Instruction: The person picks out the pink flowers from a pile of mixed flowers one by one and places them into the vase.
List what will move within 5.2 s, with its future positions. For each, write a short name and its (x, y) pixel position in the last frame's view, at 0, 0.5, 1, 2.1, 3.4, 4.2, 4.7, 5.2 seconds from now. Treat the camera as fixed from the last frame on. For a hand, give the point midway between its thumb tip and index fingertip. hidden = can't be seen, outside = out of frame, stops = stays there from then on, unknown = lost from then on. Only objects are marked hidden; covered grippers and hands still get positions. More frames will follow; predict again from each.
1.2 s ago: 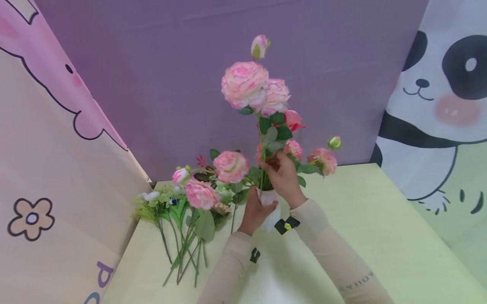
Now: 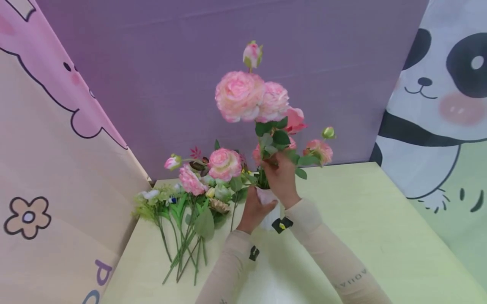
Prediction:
pink peony stem with two blooms and a bud: (257, 108) (238, 128) (230, 134) (231, 124) stops
coral rose stem: (294, 122) (294, 122) (294, 122) (294, 122) (271, 128) (273, 127) (287, 147) hidden
right hand: (264, 160) (261, 172) (263, 180) (261, 173) (257, 167) (258, 170) (256, 178) unknown

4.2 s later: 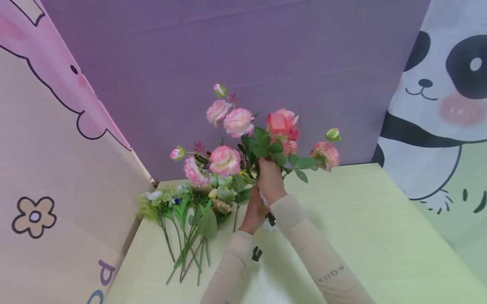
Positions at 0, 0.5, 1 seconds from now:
coral rose stem: (282, 125) (294, 142) hidden

